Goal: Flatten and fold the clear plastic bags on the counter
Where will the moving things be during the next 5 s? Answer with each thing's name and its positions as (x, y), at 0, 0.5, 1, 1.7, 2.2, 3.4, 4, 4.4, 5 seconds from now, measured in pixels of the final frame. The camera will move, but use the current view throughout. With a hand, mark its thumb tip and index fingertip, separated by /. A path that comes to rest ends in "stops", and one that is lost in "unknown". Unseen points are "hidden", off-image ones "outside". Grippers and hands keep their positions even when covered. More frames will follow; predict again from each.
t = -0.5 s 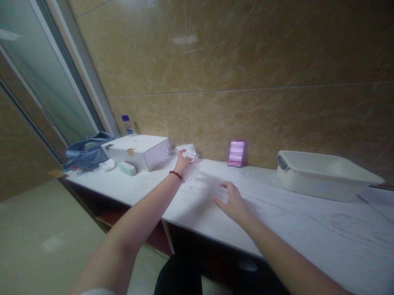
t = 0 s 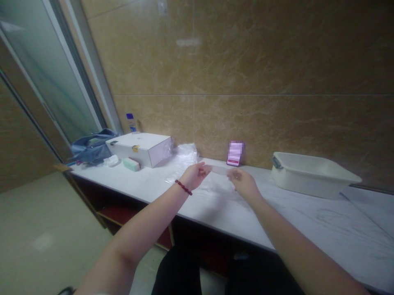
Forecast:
clear plastic glove-shaped bag: (217, 180) (227, 190) (230, 193) (231, 201) (236, 192) (239, 191) (228, 187) (225, 186) (221, 185)
left hand: (207, 165)/(207, 163) (224, 175)/(223, 171) (226, 165)/(225, 170) (217, 171)/(218, 176) (227, 163)/(228, 167) (230, 206)/(232, 206) (236, 204)/(238, 199) (238, 212)/(236, 196) (235, 210)/(229, 194)
right hand: (227, 175)/(226, 173) (239, 172)/(237, 175) (242, 172)/(247, 168) (259, 189)/(258, 182) (249, 167)/(248, 168) (251, 210)/(247, 212) (235, 184)/(230, 181) (226, 183)/(226, 175) (221, 176)/(219, 173)

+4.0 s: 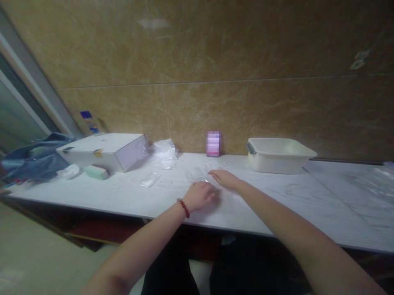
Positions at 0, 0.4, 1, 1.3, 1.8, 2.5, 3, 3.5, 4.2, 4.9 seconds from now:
clear plastic glove-shaped bag: (206, 180) (205, 179) (200, 179) (202, 178) (210, 179) (216, 178) (210, 177) (210, 176) stops
left hand: (214, 196)/(216, 190) (217, 203)/(215, 187) (213, 202)/(209, 187) (215, 205)/(209, 187) (206, 194)/(200, 181) (224, 195)/(220, 181) unknown
right hand: (213, 176)/(208, 174) (205, 176)/(206, 167) (200, 170)/(199, 166) (192, 172)/(191, 169) (224, 163)/(225, 164) (236, 177)/(237, 179) (215, 167)/(209, 166) (210, 162)/(209, 161) (209, 157)/(208, 159) (217, 156)/(217, 156)

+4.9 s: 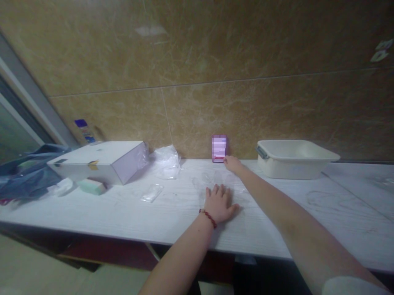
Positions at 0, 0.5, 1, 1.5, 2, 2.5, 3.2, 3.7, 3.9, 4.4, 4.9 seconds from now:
clear plastic glove-shaped bag: (219, 184) (223, 191) (223, 192) (228, 199) (233, 199) (231, 198) (229, 197) (228, 198) (227, 198) (214, 196) (204, 196)
right hand: (225, 162)/(224, 162) (249, 193)/(250, 194) (249, 189)/(247, 183) (238, 198)/(237, 191) (247, 200)/(242, 197) (243, 204)/(238, 198) (240, 206)/(235, 198) (241, 210)/(234, 197) (242, 210)/(235, 196) (238, 189)/(235, 184) (203, 178)/(197, 173)

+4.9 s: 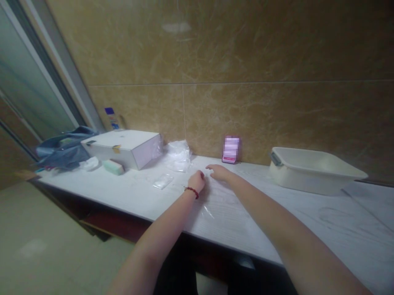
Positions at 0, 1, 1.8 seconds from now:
clear plastic glove-shaped bag: (211, 192) (215, 195) (219, 198)
left hand: (202, 178)/(203, 177) (208, 184)/(208, 181) (211, 189)/(213, 184)
right hand: (211, 175)/(206, 169) (223, 185)/(220, 186) (228, 186)/(223, 188)

